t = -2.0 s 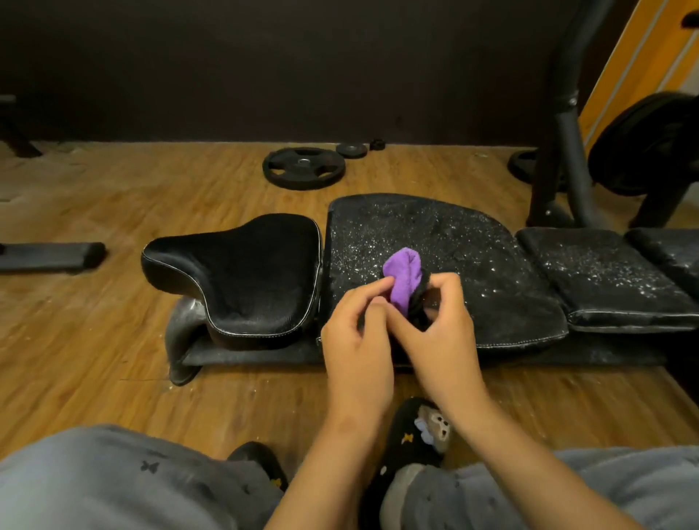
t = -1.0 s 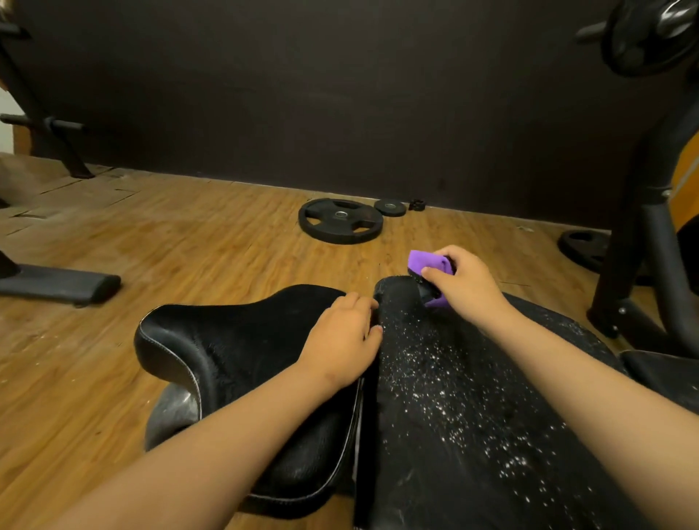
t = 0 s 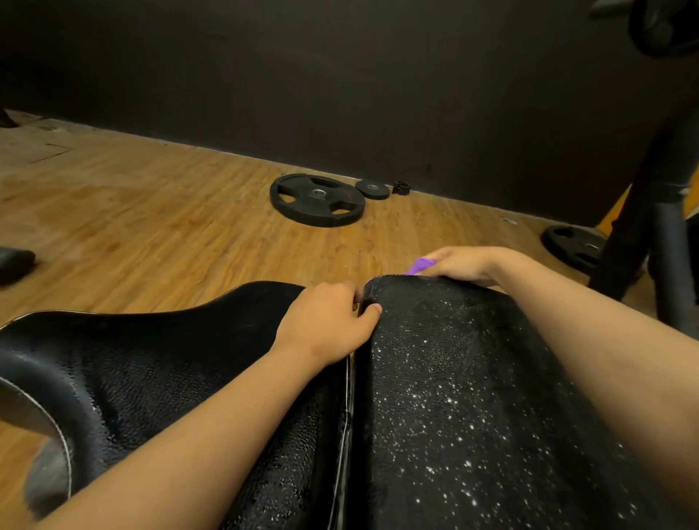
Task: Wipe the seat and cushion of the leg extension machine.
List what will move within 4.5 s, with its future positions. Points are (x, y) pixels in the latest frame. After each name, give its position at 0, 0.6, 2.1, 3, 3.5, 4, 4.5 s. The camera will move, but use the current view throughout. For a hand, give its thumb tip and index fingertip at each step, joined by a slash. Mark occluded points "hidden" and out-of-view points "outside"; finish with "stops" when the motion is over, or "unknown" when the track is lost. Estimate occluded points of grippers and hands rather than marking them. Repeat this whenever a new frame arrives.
purple and black cleaning cloth: (422, 266) (438, 262) (591, 315) (650, 349) (585, 338) (522, 319) (480, 300)
right hand: (412, 281)/(407, 285) (432, 272)/(420, 276) (585, 324)/(571, 323) (630, 345)/(639, 349) (571, 341)/(576, 338) (505, 323)/(511, 320) (465, 307)/(473, 307)

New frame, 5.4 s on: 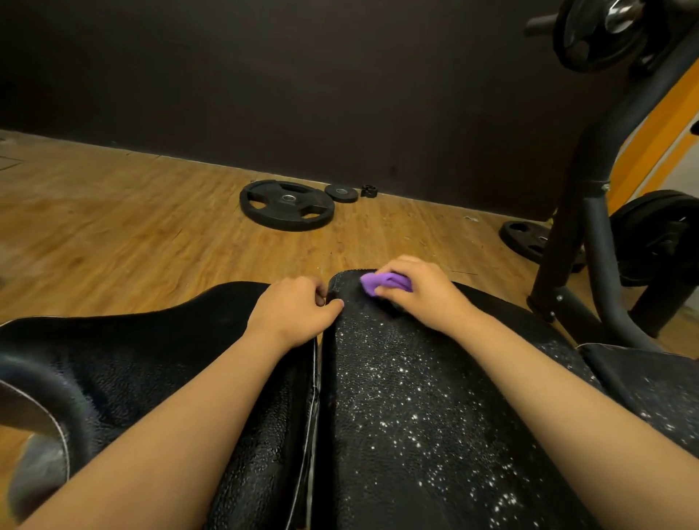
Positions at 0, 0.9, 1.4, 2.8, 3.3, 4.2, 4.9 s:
purple and black cleaning cloth: (386, 284) (336, 269) (318, 277) (413, 307) (405, 362) (445, 385) (597, 357)
left hand: (341, 299)/(326, 302) (306, 302)/(299, 286) (299, 303)/(296, 286) (342, 393)/(346, 368) (348, 395)/(347, 369) (343, 393)/(347, 367) (342, 393)/(346, 367)
right hand: (377, 292)/(373, 284) (329, 273)/(330, 279) (318, 281)/(320, 280) (408, 313)/(402, 306) (403, 368)/(394, 360) (441, 391)/(428, 383) (594, 360)/(588, 353)

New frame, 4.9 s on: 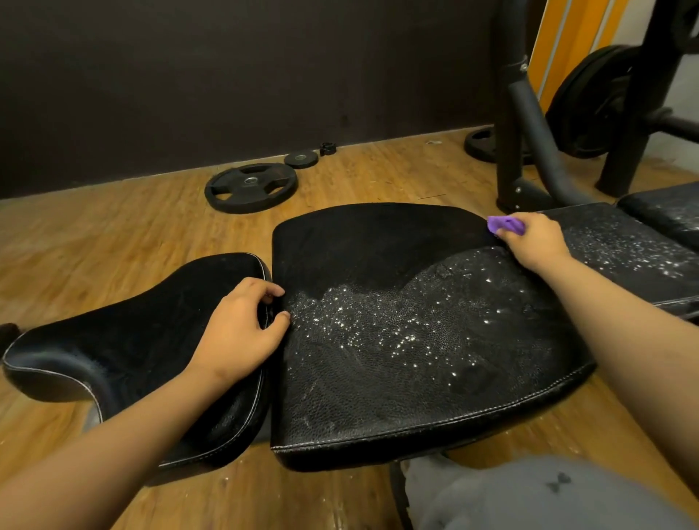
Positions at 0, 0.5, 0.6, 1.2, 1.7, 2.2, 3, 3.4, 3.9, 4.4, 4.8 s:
purple and black cleaning cloth: (506, 225) (448, 258) (472, 240) (479, 284) (495, 281) (535, 300) (606, 346) (517, 381) (475, 369) (509, 302) (417, 381)
left hand: (285, 311)/(285, 291) (287, 309)/(284, 290) (286, 310)/(284, 290) (286, 310)/(283, 291) (324, 316)/(321, 294) (321, 389)/(314, 365) (313, 395)/(316, 367) (311, 394)/(314, 367) (312, 428)/(267, 403) (317, 420)/(279, 385) (313, 418)/(270, 391)
right hand: (502, 229)/(500, 225) (445, 264)/(436, 257) (467, 245)/(464, 239) (474, 292)/(468, 282) (496, 290)/(485, 284) (527, 308)/(531, 311) (596, 346)/(597, 352) (507, 388)/(504, 387) (470, 376)/(475, 373) (494, 308)/(504, 303) (404, 400)/(400, 385)

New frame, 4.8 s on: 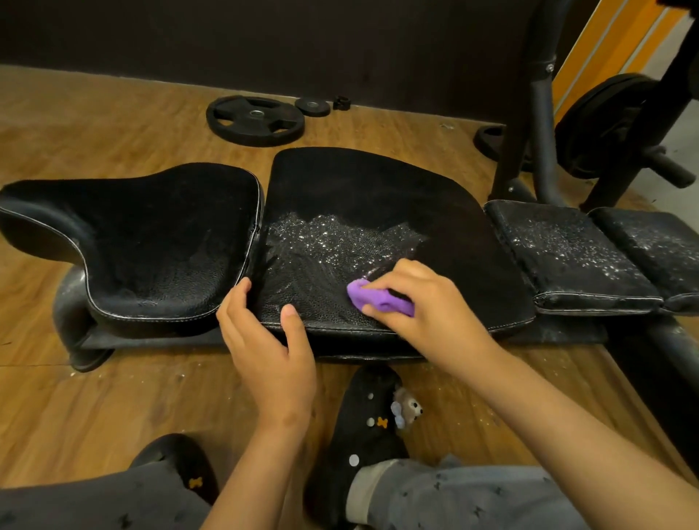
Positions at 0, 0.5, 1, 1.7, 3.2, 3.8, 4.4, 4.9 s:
purple and black cleaning cloth: (379, 298) (398, 233) (410, 217) (357, 214) (294, 224) (272, 271) (260, 221) (269, 304)
left hand: (284, 305)/(249, 280) (281, 306)/(264, 285) (281, 307)/(263, 286) (282, 306)/(264, 283) (280, 305)/(262, 282) (277, 303)/(246, 285) (282, 305)/(248, 287) (267, 327)/(238, 295)
right hand: (364, 310)/(364, 299) (385, 239)/(393, 240) (400, 220)/(406, 217) (348, 220)/(353, 218) (285, 233)/(283, 227) (260, 282)/(254, 280) (254, 231)/(253, 232) (256, 321)/(245, 316)

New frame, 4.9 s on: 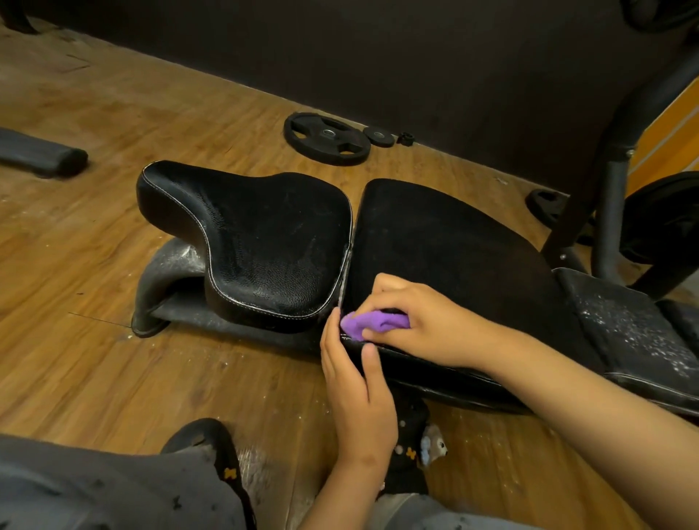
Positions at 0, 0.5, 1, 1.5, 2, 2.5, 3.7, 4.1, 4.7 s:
purple and black cleaning cloth: (374, 322) (399, 340) (470, 356) (471, 363) (584, 383) (618, 343) (503, 318) (507, 323) (464, 328)
left hand: (371, 344)/(339, 307) (358, 343)/(339, 309) (392, 332)/(343, 308) (383, 330)/(343, 309) (385, 331)/(342, 308) (394, 331)/(355, 292) (483, 315)/(491, 294) (493, 321)/(494, 316) (444, 312)/(444, 297)
right hand: (360, 335)/(348, 329) (387, 347)/(370, 334) (457, 356)/(442, 336) (462, 363)/(453, 340) (570, 381)/(565, 371) (613, 325)/(610, 318) (519, 310)/(484, 294) (528, 307)/(503, 304) (497, 323)/(488, 307)

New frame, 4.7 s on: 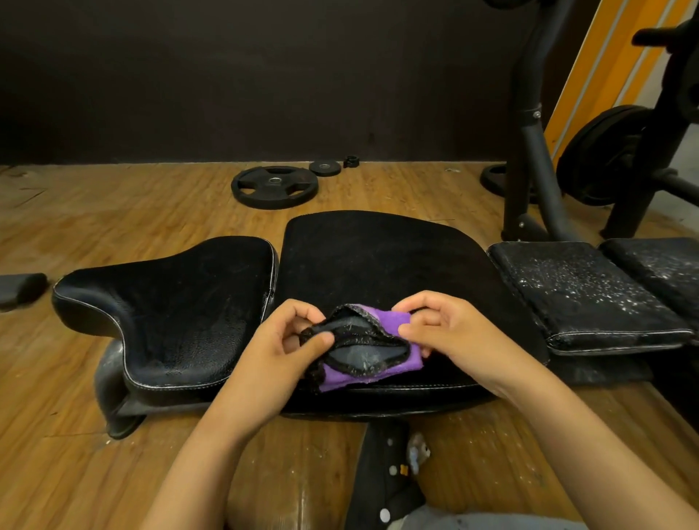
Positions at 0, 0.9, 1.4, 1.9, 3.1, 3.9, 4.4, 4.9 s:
purple and black cleaning cloth: (363, 346) (364, 355) (371, 362) (377, 373) (362, 320) (404, 300) (428, 258) (393, 297)
left hand: (334, 338)/(329, 324) (341, 356)/(350, 336) (354, 372)/(369, 335) (354, 415)/(346, 390) (324, 316)/(317, 312) (322, 327)/(332, 320) (303, 326)/(307, 321) (302, 326)/(306, 324)
right hand: (397, 329)/(388, 316) (379, 348)/(378, 327) (405, 348)/(400, 347) (415, 373)/(412, 375) (390, 323)/(377, 313) (413, 296)/(389, 289) (424, 252)/(423, 247) (393, 294)/(383, 291)

